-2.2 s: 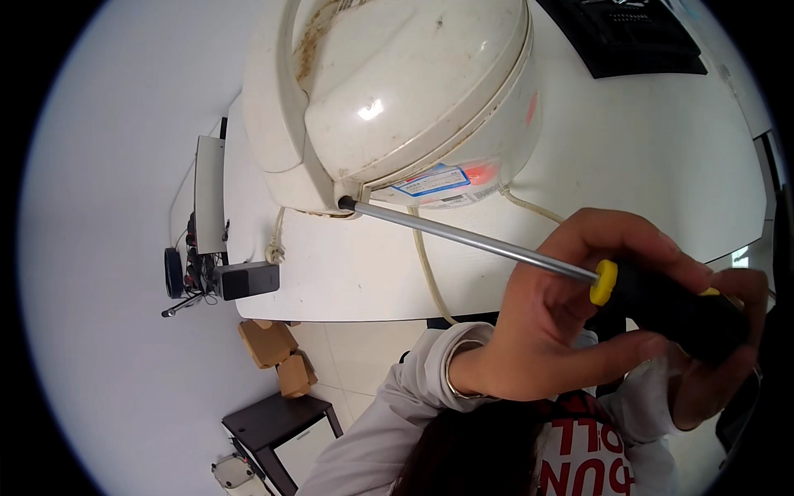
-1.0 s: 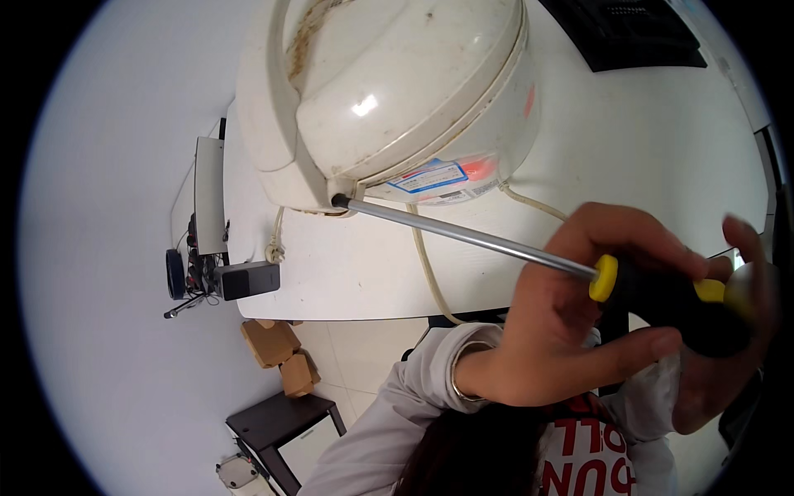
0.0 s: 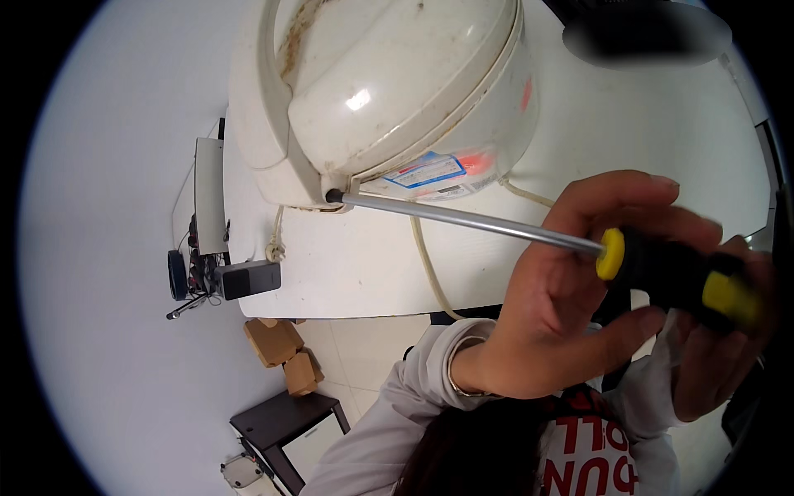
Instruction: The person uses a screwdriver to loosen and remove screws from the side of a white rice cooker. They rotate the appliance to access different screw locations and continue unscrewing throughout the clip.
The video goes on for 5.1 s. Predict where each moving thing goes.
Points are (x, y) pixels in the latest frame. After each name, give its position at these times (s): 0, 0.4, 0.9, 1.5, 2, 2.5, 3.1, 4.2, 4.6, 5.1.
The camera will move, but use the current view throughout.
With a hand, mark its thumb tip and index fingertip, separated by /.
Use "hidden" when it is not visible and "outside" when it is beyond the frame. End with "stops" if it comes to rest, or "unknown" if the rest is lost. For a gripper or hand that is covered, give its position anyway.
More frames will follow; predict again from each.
black and yellow screwdriver: (607, 253) (605, 264) (595, 249) (608, 271) (591, 269) (572, 252) (555, 248) (559, 258) (549, 234) (562, 300)
left hand: (653, 331)/(656, 172) (650, 332)/(655, 205) (629, 307)/(641, 194) (612, 319)/(635, 207) (520, 245)/(626, 262) (412, 282)/(424, 248) (331, 214)/(265, 197) (328, 222)/(255, 209) (317, 232)/(262, 210) (307, 231)/(251, 219)
right hand: (715, 336)/(742, 257) (670, 383)/(749, 309) (723, 317)/(720, 230) (679, 340)/(721, 320) (714, 347)/(710, 226) (667, 295)/(653, 240) (623, 287)/(625, 244) (623, 312)/(670, 228) (627, 259)/(638, 200) (646, 328)/(677, 264)

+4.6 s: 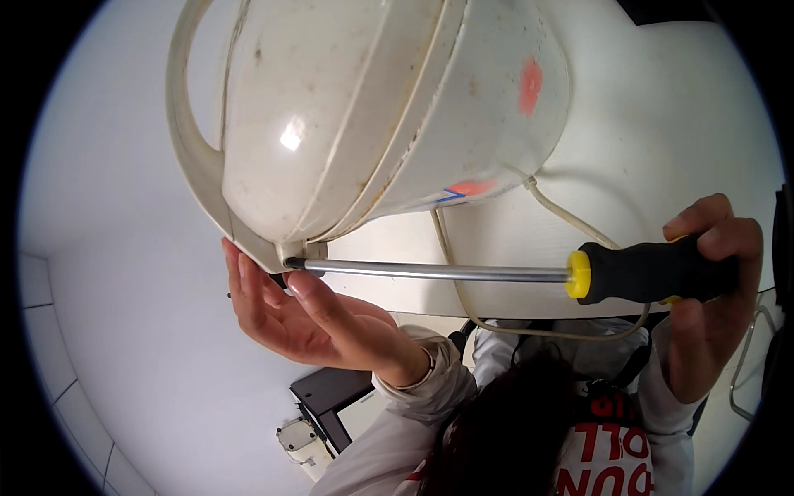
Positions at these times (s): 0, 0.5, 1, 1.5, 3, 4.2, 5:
black and yellow screwdriver: (574, 274) (580, 352) (623, 266) (592, 249) (628, 347) (660, 270) (700, 291)
left hand: (284, 281)/(239, 255) (279, 276)/(233, 261) (305, 258)/(248, 246) (300, 257)/(245, 246) (300, 253)/(250, 239) (315, 254)/(261, 236) (314, 230)/(287, 204)
right hand: (667, 329)/(702, 242) (667, 407)/(725, 352) (703, 330)/(755, 254) (675, 287)/(698, 230) (658, 441)/(719, 443) (714, 349)/(751, 267) unknown

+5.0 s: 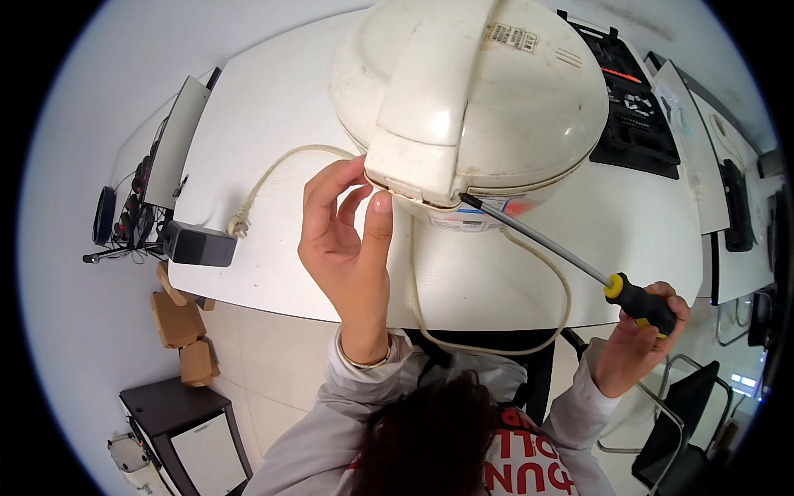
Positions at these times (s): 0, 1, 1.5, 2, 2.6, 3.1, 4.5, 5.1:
black and yellow screwdriver: (612, 284) (608, 266) (607, 270) (583, 256) (564, 254) (580, 265) (563, 266) (589, 297)
left hand: (382, 196)/(355, 162) (388, 193)/(358, 164) (381, 192)/(353, 166) (374, 194)/(350, 167) (372, 194)/(348, 168) (378, 196)/(343, 165) (414, 194)/(351, 157) (414, 196)/(346, 156)
right hand: (652, 333)/(668, 298) (654, 309)/(668, 272) (680, 316)/(663, 272) (650, 286)/(632, 256) (625, 274)/(604, 253) (645, 298)/(629, 265) (632, 288)/(607, 270) (646, 339)/(637, 295)

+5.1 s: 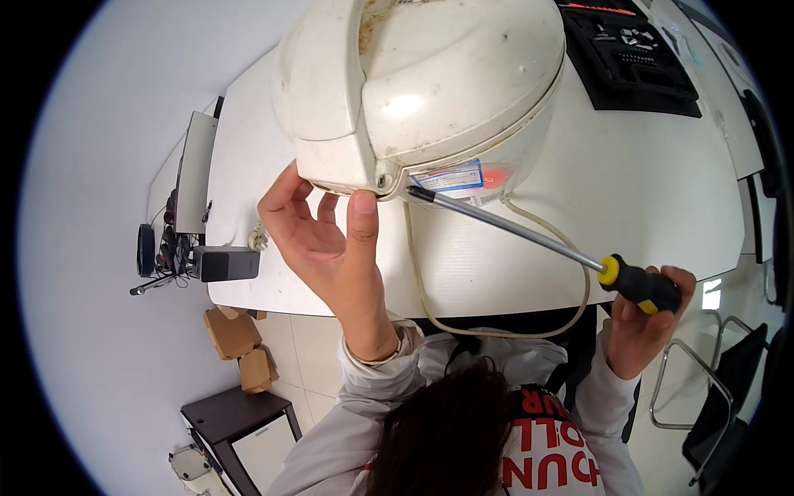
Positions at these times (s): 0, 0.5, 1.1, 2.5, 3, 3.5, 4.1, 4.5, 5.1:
black and yellow screwdriver: (607, 269) (592, 274) (593, 283) (552, 342) (349, 320) (346, 306) (350, 296) (355, 295) (357, 291)
left hand: (363, 189)/(298, 165) (375, 189)/(298, 160) (380, 188)/(302, 159) (383, 365)/(360, 268) (262, 289)/(287, 310) (286, 264)/(298, 286) (299, 248)/(307, 269) (303, 248)/(311, 269) (308, 245)/(316, 265)
right hand: (674, 320)/(666, 262) (655, 352)/(673, 277) (642, 365)/(678, 299) (605, 385)/(644, 340) (679, 156)/(680, 137) (652, 60)/(649, 46) (662, 57)/(662, 50) (664, 58)/(664, 53) (655, 47)/(656, 48)

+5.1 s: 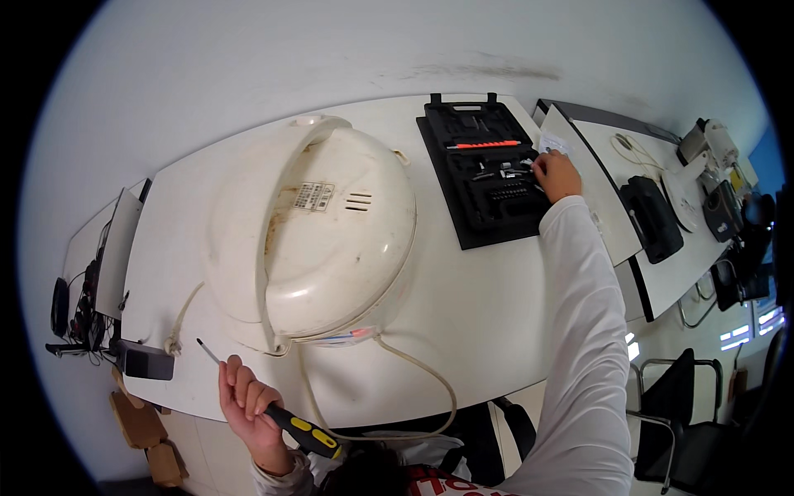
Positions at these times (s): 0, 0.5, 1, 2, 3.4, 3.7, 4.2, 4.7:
black and yellow screwdriver: (263, 405) (267, 407) (269, 400) (270, 373) stops
thin black bit with silver shank: hidden hidden hidden (338, 360) (331, 351) (330, 346) (319, 356) (322, 361)
left hand: (221, 364)/(229, 383) (225, 366)/(232, 384) (224, 354)/(230, 357) (238, 330)/(234, 301) (235, 335)/(229, 306) stops
right hand: (535, 169)/(537, 168) (525, 176)/(524, 170) (544, 165)/(545, 155) (345, 372)/(343, 356) (339, 362)/(334, 353) (342, 358)/(333, 344) (327, 368)/(316, 355) (333, 367)/(322, 344)

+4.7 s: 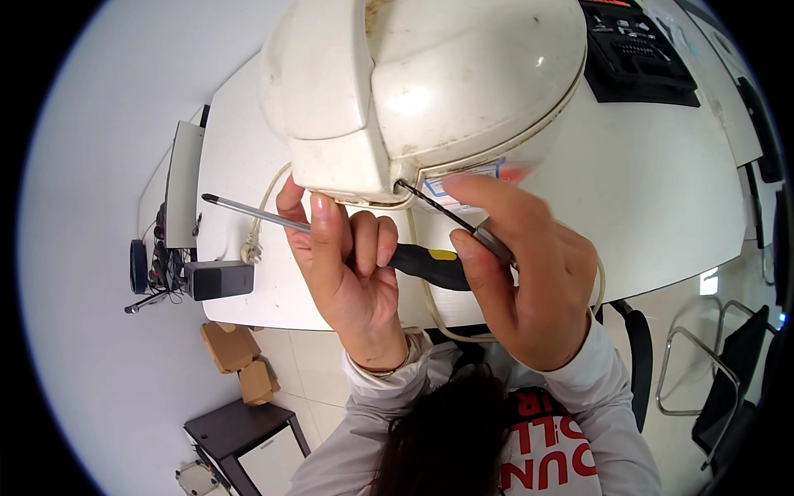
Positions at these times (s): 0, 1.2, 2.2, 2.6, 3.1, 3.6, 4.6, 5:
black and yellow screwdriver: (375, 252) (380, 251) (380, 251) (378, 253) (378, 252) (425, 289) (462, 275) (471, 281)
thin black bit with silver shank: (459, 222) (451, 202) (444, 200) (457, 217) (442, 194) (437, 194) (465, 206) (462, 207)
left hand: (314, 206)/(300, 171) (313, 206)/(298, 169) (307, 200)/(300, 167) (306, 204)/(297, 173) (306, 204)/(297, 168) (394, 247)/(404, 230) (395, 196)/(441, 180) (411, 211)/(446, 191)
right hand: (474, 233)/(460, 191) (468, 202)/(469, 189) (459, 220)/(468, 201) (461, 222)/(475, 221) (471, 201)/(471, 189) (469, 201)/(462, 184) (526, 235)/(534, 242) (528, 226)/(527, 204)

